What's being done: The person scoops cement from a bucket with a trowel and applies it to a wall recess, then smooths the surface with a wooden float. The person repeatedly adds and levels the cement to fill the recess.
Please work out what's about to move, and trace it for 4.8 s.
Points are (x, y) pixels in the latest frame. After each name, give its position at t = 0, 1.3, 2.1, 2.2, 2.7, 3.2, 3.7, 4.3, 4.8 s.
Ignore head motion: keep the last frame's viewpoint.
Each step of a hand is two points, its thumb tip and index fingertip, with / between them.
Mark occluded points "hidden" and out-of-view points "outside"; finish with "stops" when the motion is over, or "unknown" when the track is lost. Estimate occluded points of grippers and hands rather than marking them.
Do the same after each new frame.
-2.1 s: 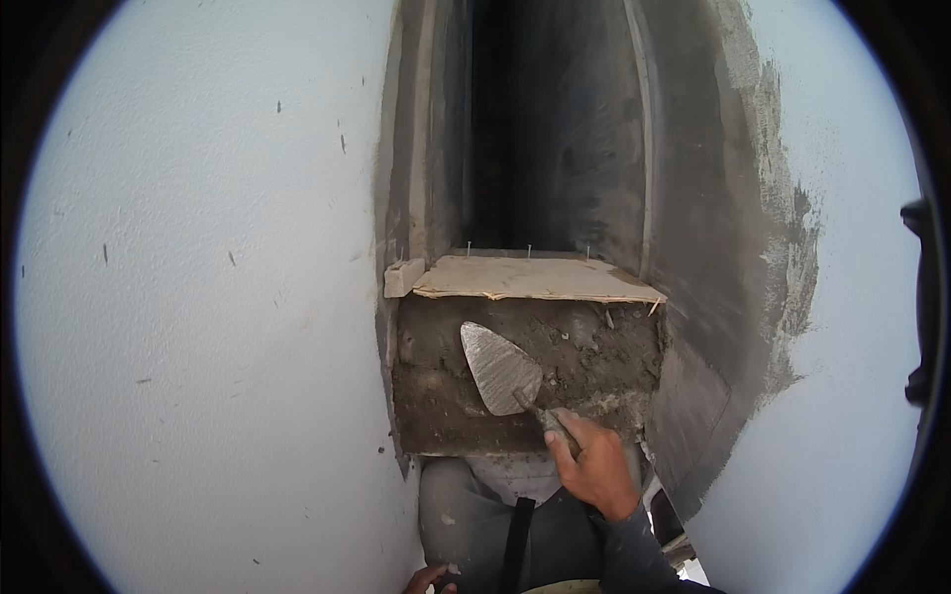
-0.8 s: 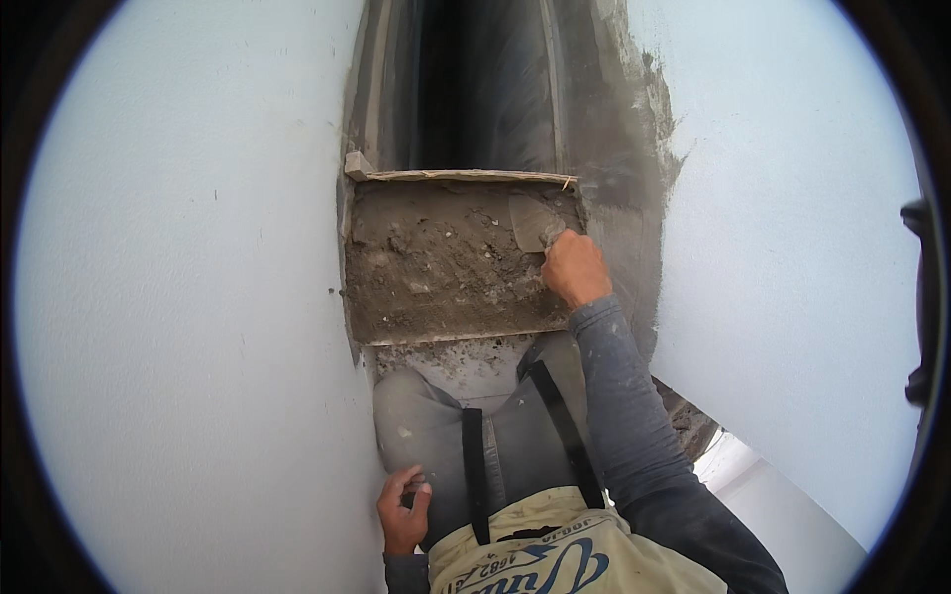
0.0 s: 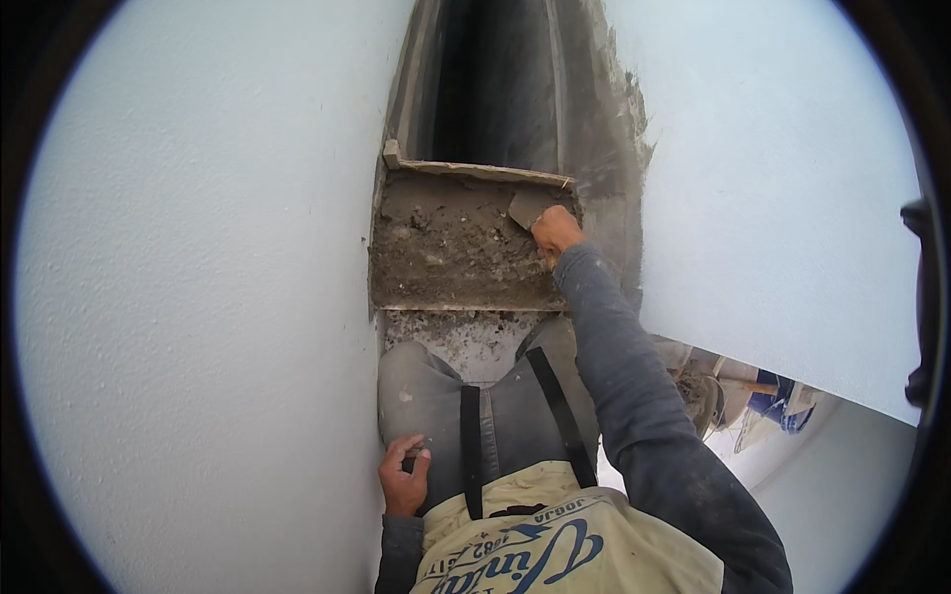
pointed metal trowel with wooden handle: (530, 217) (504, 202) (511, 243) (521, 240) (524, 236) (554, 291) (718, 412) (699, 406) (652, 412)
left hand: (425, 454)/(420, 440) (424, 439)/(422, 427) (418, 436)/(419, 429) (417, 434)/(418, 427) (415, 433)/(416, 425) (414, 419)/(416, 410) (412, 398)/(414, 387) (419, 395)/(419, 384) (427, 395)/(428, 386)
right hand: (536, 234)/(541, 228) (526, 253)/(529, 231) (530, 279)/(527, 265) (536, 280)/(535, 265) (536, 265)/(542, 249) (567, 320)/(578, 307) (720, 454)/(728, 437) (695, 422)/(696, 422) (654, 432)/(658, 424)

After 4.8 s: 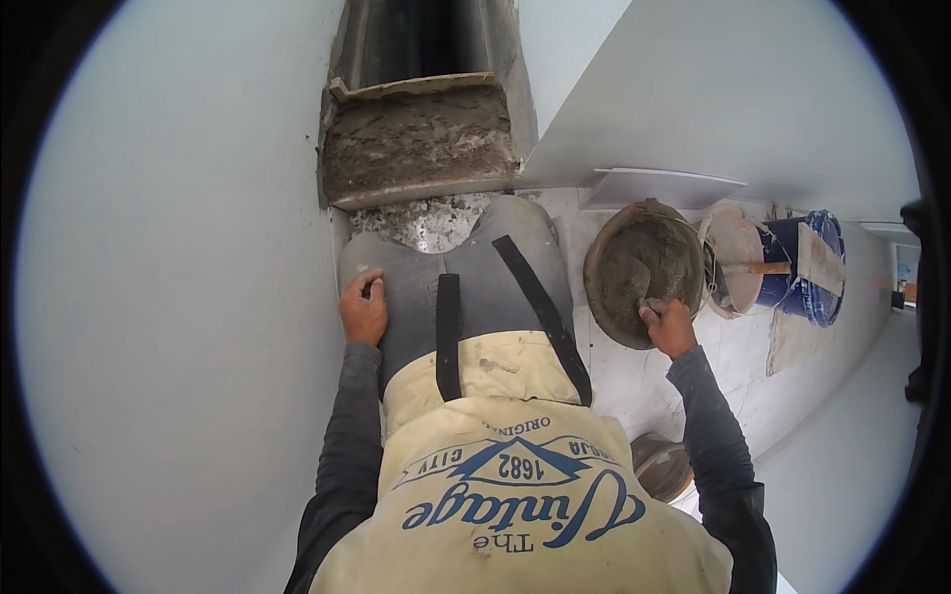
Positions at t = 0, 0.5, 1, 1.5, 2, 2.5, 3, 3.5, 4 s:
pointed metal trowel with wooden handle: (636, 291) (690, 276) (701, 286) (667, 287) (653, 284) (642, 292) (678, 290) (664, 303) (488, 203)
left hand: (376, 281)/(377, 273) (375, 280)/(377, 273) (375, 277)/(376, 268) (374, 278)/(375, 270) (376, 277)/(377, 270) (372, 278)/(374, 270) (370, 276)/(370, 268) (369, 276)/(372, 267) (380, 306)/(382, 295)
right hand: (642, 313)/(648, 306) (695, 298)/(702, 294) (708, 343)/(714, 321) (669, 319)/(673, 310) (660, 324)/(662, 305) (649, 320)/(652, 311) (679, 309)/(686, 307) (683, 342)/(673, 345) (527, 223)/(523, 222)

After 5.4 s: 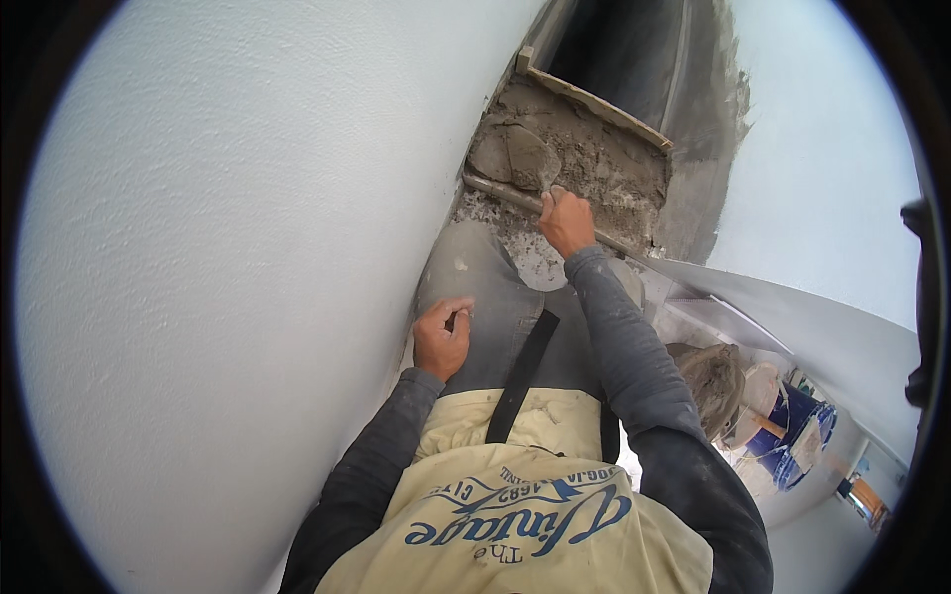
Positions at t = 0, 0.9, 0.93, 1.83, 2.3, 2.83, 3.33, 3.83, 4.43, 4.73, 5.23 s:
pointed metal trowel with wooden handle: (536, 168) (499, 149) (504, 153) (521, 195) (502, 186) (551, 222) (686, 374) (690, 399) (672, 396) (678, 411) (676, 373)
left hand: (462, 312)/(468, 303) (457, 310)/(464, 303) (457, 309)/(463, 303) (452, 308)/(459, 301) (453, 309)/(460, 302) (451, 306)/(458, 299) (455, 296)/(462, 288) (453, 282)/(459, 273) (463, 282)/(469, 274) (459, 278)/(465, 269) (466, 285)/(471, 278)
right hand: (543, 195)/(550, 204) (508, 169)/(501, 187) (509, 176)/(506, 192) (513, 227)/(517, 235) (500, 217)/(506, 226) (553, 250)/(558, 255) (690, 424)/(692, 410) (686, 429)/(690, 431) (674, 421)/(675, 418) (684, 446)/(674, 444) (701, 411)/(692, 399)

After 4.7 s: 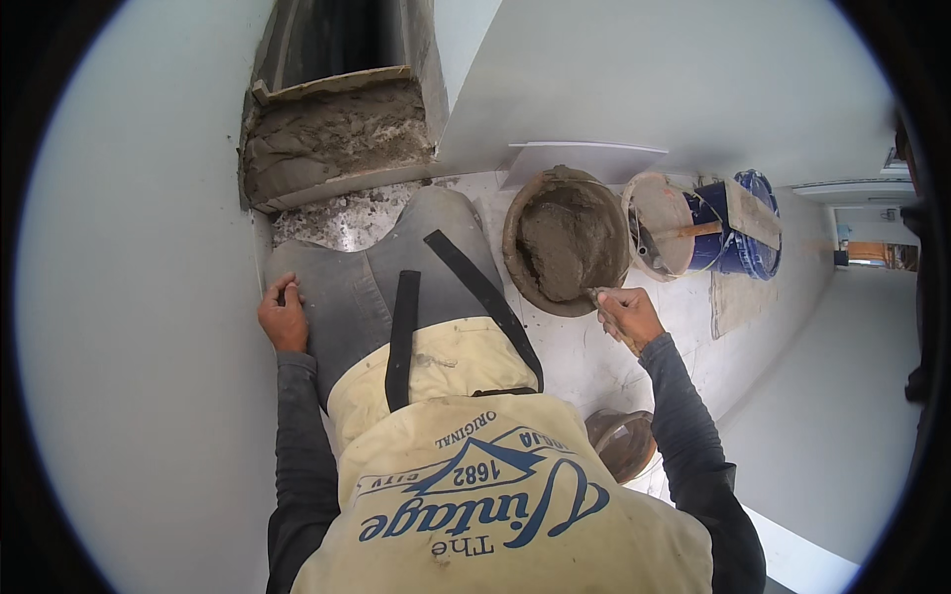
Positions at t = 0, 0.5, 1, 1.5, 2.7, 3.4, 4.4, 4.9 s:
pointed metal trowel with wooden handle: (571, 267) (511, 224) (337, 115) (322, 115) (347, 152) (280, 184) (352, 159) (281, 202)
right hand: (604, 294)/(594, 301) (560, 236)/(551, 238) (370, 134)/(372, 123) (337, 148)/(340, 138) (344, 178)/(353, 181) (289, 211)/(299, 206) (347, 179)/(354, 186) (289, 222)/(300, 223)

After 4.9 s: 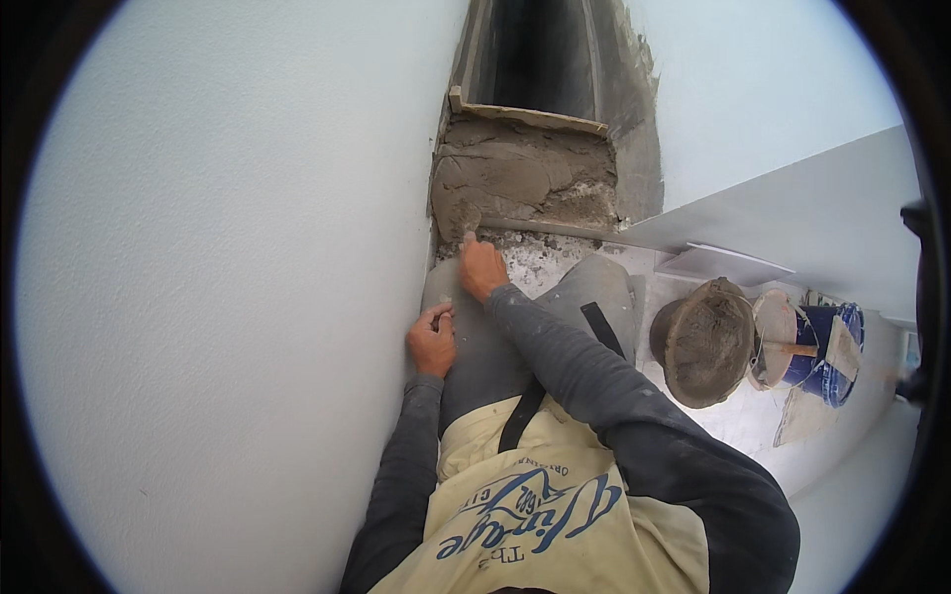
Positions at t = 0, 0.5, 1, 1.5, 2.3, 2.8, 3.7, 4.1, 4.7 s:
pointed metal trowel with wooden handle: (461, 218) (603, 230) (724, 373) (716, 364) (746, 357) (712, 328) (711, 377) (699, 375) (627, 270)
cement-coated mortar bucket: (704, 343) (704, 343) (704, 343) (704, 343) (704, 343) (709, 343) (719, 370) (717, 353) (710, 343)
left hand: (445, 315)/(448, 306) (446, 306)/(448, 299) (445, 284)/(444, 276) (449, 193)/(439, 201) (512, 58)/(491, 52) (675, 313)/(671, 304) (688, 346)/(693, 333) (684, 318)/(690, 312) (496, 271)/(497, 262)
right hand: (466, 242)/(473, 244) (611, 267)/(615, 262) (730, 410)/(739, 391) (720, 409)/(726, 392) (751, 397)/(752, 391) (725, 358)/(726, 357) (704, 402)/(710, 392) (712, 412)/(701, 407) (657, 310)/(642, 311)

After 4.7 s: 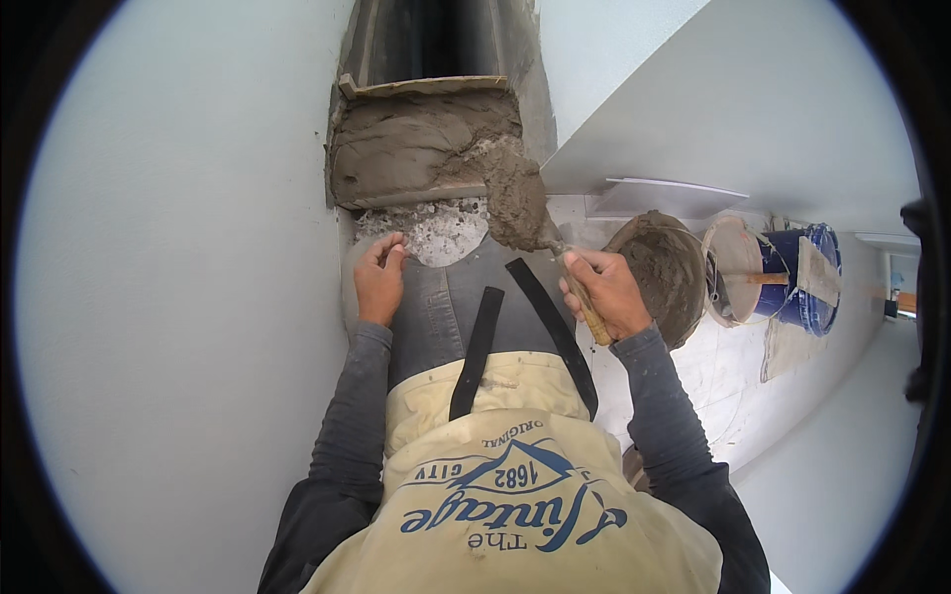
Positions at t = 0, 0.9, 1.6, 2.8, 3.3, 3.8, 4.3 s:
pointed metal trowel with wooden handle: (529, 218) (502, 167) (505, 163) (512, 182) (476, 186) (440, 216) (432, 166)
left hand: (401, 247)/(403, 237) (369, 298)/(370, 290) (360, 300)/(362, 292) (357, 301)/(359, 293) (359, 299)/(361, 291) (371, 296)/(372, 288) (370, 298)/(372, 291)
right hand: (570, 256)/(557, 260) (512, 192)/(493, 202) (500, 191)/(506, 198) (509, 209)/(516, 216) (473, 212)/(481, 221) (437, 240)/(449, 243) (441, 185)/(450, 193)

